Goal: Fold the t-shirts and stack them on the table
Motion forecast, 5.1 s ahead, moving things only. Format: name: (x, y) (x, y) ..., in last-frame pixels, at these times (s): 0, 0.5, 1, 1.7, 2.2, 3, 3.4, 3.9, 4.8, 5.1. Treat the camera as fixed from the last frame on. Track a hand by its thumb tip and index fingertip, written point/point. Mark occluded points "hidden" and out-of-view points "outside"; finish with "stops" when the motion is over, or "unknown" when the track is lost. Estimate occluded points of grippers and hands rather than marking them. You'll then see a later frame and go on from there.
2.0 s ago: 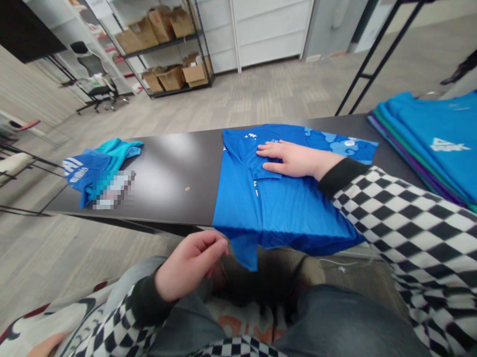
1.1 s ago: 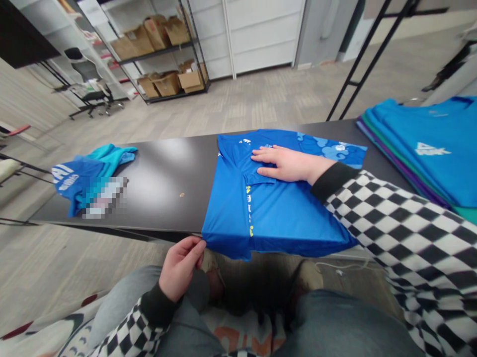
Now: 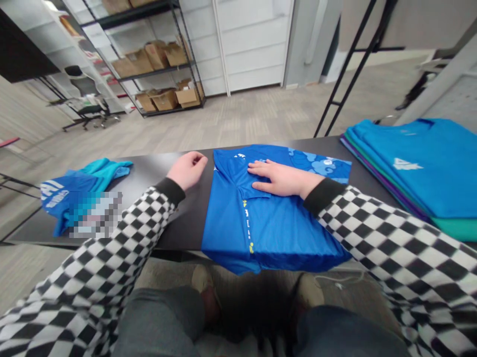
left hand: (205, 159)/(205, 164) (218, 147)/(214, 153) (217, 151)/(216, 155) (218, 151)/(220, 150) (217, 152)/(218, 152) (223, 148)/(220, 148) (234, 163)/(233, 154) (227, 163)/(230, 152) (230, 158)/(227, 150) (235, 163)/(228, 149)
right hand: (252, 187)/(243, 172) (252, 188)/(243, 173) (254, 187)/(246, 172) (254, 187)/(246, 172) (255, 187)/(246, 172) (259, 188)/(252, 170) (258, 188)/(253, 167) (261, 190)/(261, 162) unknown

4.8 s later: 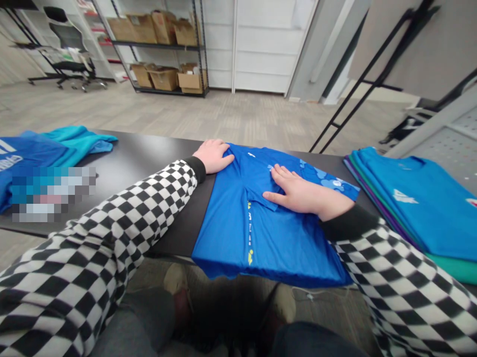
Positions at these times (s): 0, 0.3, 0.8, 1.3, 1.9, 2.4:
left hand: (234, 156)/(231, 147) (238, 163)/(232, 146) (271, 184)/(272, 166) (276, 189)/(280, 172) (284, 202)/(285, 179) (286, 203)/(285, 179)

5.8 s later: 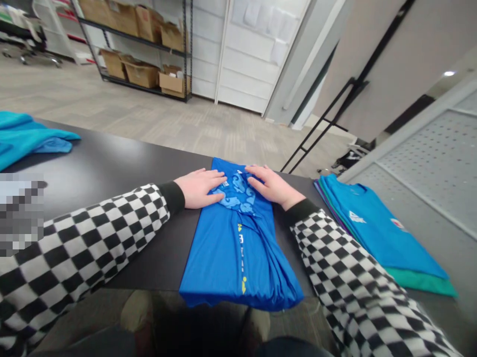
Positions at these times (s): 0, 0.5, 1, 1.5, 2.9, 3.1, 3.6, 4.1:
royal blue marathon t-shirt: (238, 236) (237, 236) (233, 219) (235, 221) (232, 233) (236, 237) (241, 238) (239, 231)
left hand: (223, 194)/(227, 179) (222, 192)/(224, 175) (288, 278)/(298, 275) (304, 334)/(290, 335) (288, 314)/(285, 309) (296, 319)/(290, 343) (305, 311)/(294, 303) (308, 302)/(295, 294)
right hand: (247, 182)/(241, 171) (258, 184)/(255, 171) (248, 198)/(245, 178) stops

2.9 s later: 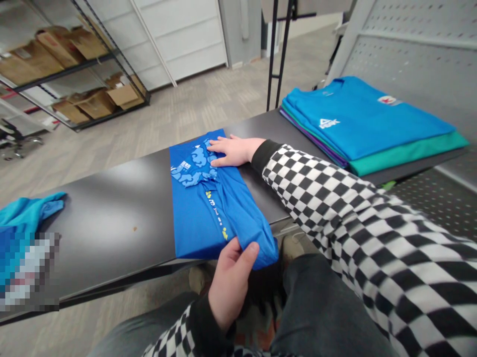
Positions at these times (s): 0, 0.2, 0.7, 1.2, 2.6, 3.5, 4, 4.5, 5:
left hand: (256, 241)/(263, 238) (260, 243)/(266, 260) (254, 234)/(253, 232) (258, 227)/(257, 224) (255, 300)/(255, 294) (214, 191)/(208, 204) (182, 176)/(180, 165) (211, 180)/(216, 181) (194, 169)/(198, 163)
right hand: (212, 165)/(205, 150) (212, 165)/(206, 150) (212, 165)/(206, 150) (212, 165)/(205, 150) (212, 166)/(205, 149) (219, 146)/(217, 144) (218, 152)/(216, 141) stops

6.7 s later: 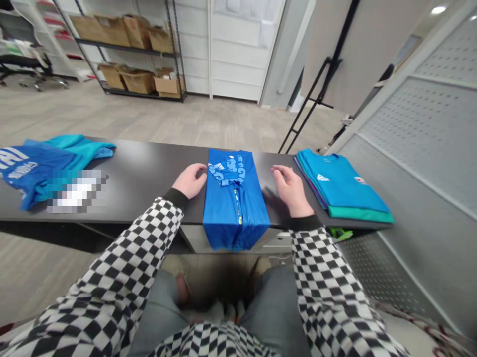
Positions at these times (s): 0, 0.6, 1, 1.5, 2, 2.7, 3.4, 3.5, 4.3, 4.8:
royal blue marathon t-shirt: (235, 198) (236, 200) (235, 205) (232, 215) (231, 241) (230, 234) (235, 188) (234, 187) (230, 185) (229, 202)
left hand: (205, 173)/(207, 167) (219, 237)/(215, 232) (216, 236)/(216, 231) (215, 268)/(211, 265) (196, 335)/(188, 281) (173, 293)/(201, 287) (219, 146)/(223, 143) (216, 147)/(216, 143) (211, 219)/(218, 209) (193, 227)/(205, 223)
right hand: (275, 170)/(270, 165) (263, 225)/(265, 232) (243, 246)/(245, 240) (232, 275)/(235, 269) (247, 333)/(261, 292) (289, 298)/(277, 293) (257, 148)/(249, 150) (253, 149)/(253, 148) (251, 221)/(245, 207) (265, 237)/(258, 234)

